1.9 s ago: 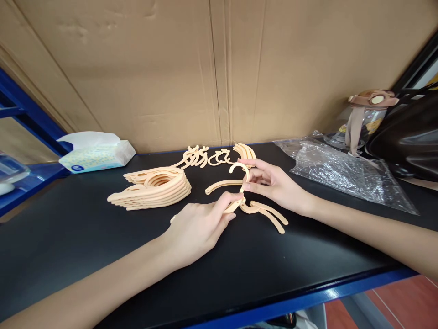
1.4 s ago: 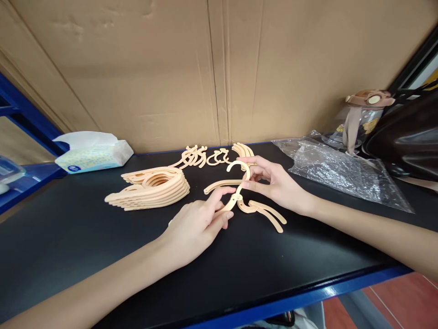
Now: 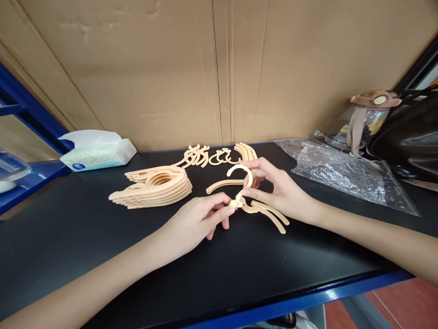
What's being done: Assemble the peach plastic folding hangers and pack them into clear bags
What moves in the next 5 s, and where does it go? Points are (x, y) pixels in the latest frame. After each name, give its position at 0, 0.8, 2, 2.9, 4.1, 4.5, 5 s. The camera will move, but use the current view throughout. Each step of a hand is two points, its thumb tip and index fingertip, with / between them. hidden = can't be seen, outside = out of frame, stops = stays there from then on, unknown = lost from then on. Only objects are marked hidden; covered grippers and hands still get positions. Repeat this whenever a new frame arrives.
peach hanger hook: (245, 169) (244, 172) (243, 176) (223, 173) (218, 174) (222, 173) (223, 171)
peach curved hanger arm: (226, 209) (219, 229) (213, 235) (200, 234) (193, 229) (194, 232) (196, 233)
peach curved hanger arm: (227, 183) (227, 183) (227, 183) (240, 184) (246, 191) (247, 192) (250, 182)
left hand: (238, 207)/(236, 218) (240, 212)/(241, 216) (244, 210)/(240, 219) (231, 200)/(233, 202) (222, 190)/(229, 190) (226, 194)/(229, 192) (232, 199)/(232, 201)
right hand: (243, 192)/(237, 167) (245, 188)/(236, 168) (243, 197)/(237, 174) (246, 187)/(237, 183) (238, 199)/(243, 197) (241, 199)/(246, 192) (244, 192)/(248, 186)

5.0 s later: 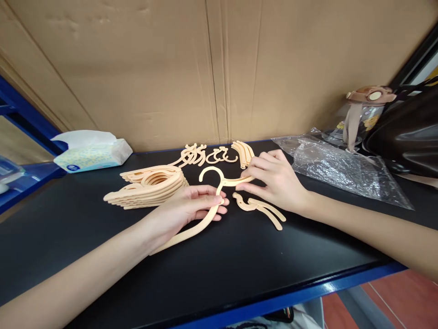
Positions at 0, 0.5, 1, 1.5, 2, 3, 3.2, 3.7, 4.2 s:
peach curved hanger arm: (244, 180) (244, 185) (243, 189) (244, 193) (243, 196) (243, 200) stops
left hand: (226, 197)/(226, 199) (223, 191)/(224, 188) (226, 192)/(227, 186) (227, 195)/(228, 195) (229, 198)/(227, 198) (228, 199)/(223, 204) stops
right hand: (238, 190)/(243, 184) (238, 191)/(244, 187) (238, 194)/(244, 188) (238, 199)/(245, 191) (237, 204)/(244, 193) (236, 208)/(243, 197) stops

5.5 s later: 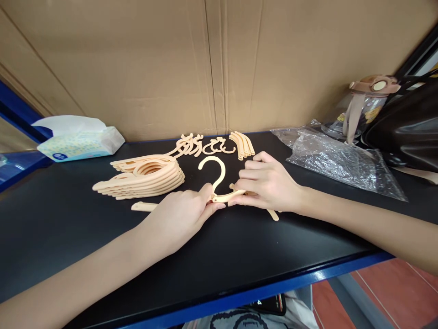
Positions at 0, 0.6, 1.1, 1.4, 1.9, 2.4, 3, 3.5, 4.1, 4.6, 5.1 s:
peach hanger hook: (218, 160) (220, 162) (223, 164) (223, 164) (222, 164) (229, 157) (239, 156) (238, 168) (239, 173) stops
peach curved hanger arm: (151, 207) (152, 204) (154, 202) (155, 202) (155, 203) (223, 208) (234, 182) (237, 184) (238, 183) stops
peach curved hanger arm: (237, 193) (239, 191) (238, 187) (238, 182) (234, 167) (236, 153) (240, 147) (237, 161) (235, 168) stops
peach notched hanger extension: (277, 206) (277, 206) (277, 206) (277, 206) (277, 206) (277, 206) (277, 206) (277, 206) (277, 206) (277, 206) (255, 190)
peach notched hanger extension: (272, 213) (272, 213) (272, 213) (272, 213) (272, 213) (272, 213) (272, 213) (272, 213) (272, 213) (272, 213) (253, 201)
left hand: (216, 201)/(204, 208) (218, 201)/(207, 208) (221, 204)/(207, 210) (222, 203)/(207, 210) (224, 204)/(210, 209) (229, 210)/(216, 211) (215, 182)/(222, 173) (218, 185)/(223, 182) (218, 183)/(223, 180) (232, 207)/(244, 183) (233, 218)/(246, 204)
right hand: (228, 201)/(240, 190) (229, 200)/(241, 191) (230, 201)/(237, 187) (231, 200)/(237, 185) (231, 196)/(231, 182) (238, 176)/(243, 176) (259, 162)/(249, 165) (256, 166)/(247, 172) (253, 168)/(247, 176) (251, 168)/(244, 175) (253, 166)/(244, 174)

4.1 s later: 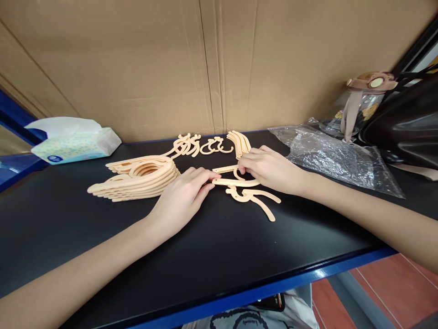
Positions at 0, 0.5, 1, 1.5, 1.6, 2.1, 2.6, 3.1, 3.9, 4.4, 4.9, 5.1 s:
peach hanger hook: (236, 173) (237, 173) (237, 172) (237, 172) (237, 172) (236, 168) (235, 163) (233, 157) (234, 145) (232, 145) (229, 145) (227, 145)
peach curved hanger arm: (235, 183) (239, 183) (237, 182) (237, 180) (237, 180) (227, 179) (231, 182) (228, 181) (231, 178) (227, 178) (224, 182) (222, 184)
peach curved hanger arm: (231, 168) (232, 169) (232, 169) (232, 169) (232, 169) (229, 168) (229, 162) (233, 152) (241, 139) (239, 139) (236, 138) (235, 137)
peach notched hanger extension: (262, 193) (262, 193) (252, 191) (249, 194) (249, 196) (244, 198) (231, 209) (206, 226) (202, 195) (203, 180) (205, 190) (204, 192)
peach notched hanger extension: (255, 199) (255, 199) (250, 203) (249, 208) (248, 209) (237, 212) stops
left hand: (214, 184)/(219, 181) (228, 208)/(240, 184) (230, 220)/(243, 205) (227, 215)/(241, 205) (227, 215)/(240, 207) (228, 216)/(239, 204) (214, 185)/(225, 182) (208, 173)/(212, 181) (215, 188)/(210, 211) (204, 182)/(193, 197) (211, 192)/(194, 201) (209, 195)/(192, 201)
right hand: (250, 167)/(244, 176) (248, 167)/(241, 175) (250, 165)/(241, 174) (250, 166)/(243, 174) (249, 166)/(243, 174) (232, 188)/(228, 180) (237, 183)/(238, 187) (238, 181)/(238, 185) (240, 180)/(238, 185) (232, 180)/(237, 184) (227, 185)/(232, 187) (225, 187)/(230, 188)

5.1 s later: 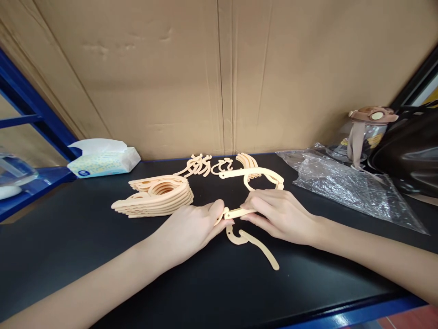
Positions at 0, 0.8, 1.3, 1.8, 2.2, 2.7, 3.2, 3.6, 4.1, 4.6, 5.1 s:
peach hanger hook: (246, 177) (245, 186) (245, 192) (244, 193) (243, 192) (240, 186) (241, 185) (239, 185) (244, 178) stops
peach curved hanger arm: (242, 212) (245, 215) (247, 217) (248, 219) (248, 221) (246, 215) (253, 215) (254, 224) (260, 227) (252, 212) (245, 217)
peach curved hanger arm: (253, 171) (252, 179) (251, 185) (250, 187) (249, 185) (244, 180) (242, 179) (243, 179) (245, 172) (248, 168) (248, 168)
peach notched hanger extension: (221, 216) (223, 220) (224, 223) (224, 225) (223, 226) (222, 228) (224, 235) (225, 243) (225, 195) (242, 199) (244, 209)
left hand: (229, 221)/(214, 226) (230, 221)/(213, 225) (228, 224)/(213, 227) (227, 228)/(214, 230) (229, 231)/(216, 235) (231, 226)/(218, 237) (232, 229)/(218, 239) (235, 244)/(225, 242) (231, 239)/(247, 236) (222, 216)/(238, 215) (231, 223)/(233, 222)
right hand: (245, 216)/(248, 216) (245, 219)/(251, 219) (247, 223)/(252, 223) (247, 224)/(251, 225) (248, 226)/(251, 226) (247, 222)/(248, 217) (256, 187)/(254, 190) (252, 186)/(245, 188) (254, 185)/(248, 183) (257, 181)/(251, 179) (257, 185)/(249, 180)

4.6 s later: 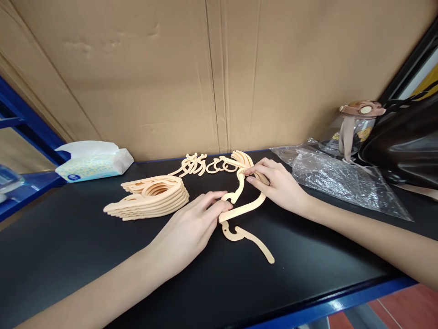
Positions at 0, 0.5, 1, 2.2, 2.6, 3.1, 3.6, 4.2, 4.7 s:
peach hanger hook: (239, 174) (236, 174) (232, 185) (226, 195) (225, 195) (224, 199) (224, 199) (227, 207) (226, 204)
peach curved hanger arm: (245, 208) (238, 214) (236, 208) (225, 216) (215, 197) (207, 197) (208, 195) (219, 199) (218, 196)
peach curved hanger arm: (240, 165) (240, 165) (236, 177) (233, 192) (233, 197) (235, 210) (236, 211) (230, 216) (232, 214)
peach notched hanger extension: (235, 196) (237, 205) (227, 201) (219, 193) (219, 192) (213, 192) (214, 193) (228, 199) (226, 195)
peach notched hanger extension: (248, 235) (248, 235) (248, 235) (248, 235) (248, 235) (244, 241) (256, 216) (265, 191) hidden
left hand: (215, 213)/(231, 211) (225, 220)/(226, 219) (218, 208)/(222, 203) (218, 213)/(218, 206) (219, 213)/(218, 203) (212, 210)/(210, 208) (216, 215)/(211, 207) (192, 221)/(221, 209) (213, 214)/(222, 203)
right hand: (250, 178)/(244, 176) (250, 182)/(242, 177) (251, 188)/(239, 189) (239, 205)/(232, 203) (238, 212)/(232, 207) (237, 234)/(239, 219) (261, 213)/(259, 218) (265, 185)/(264, 190) (247, 210)/(253, 216)

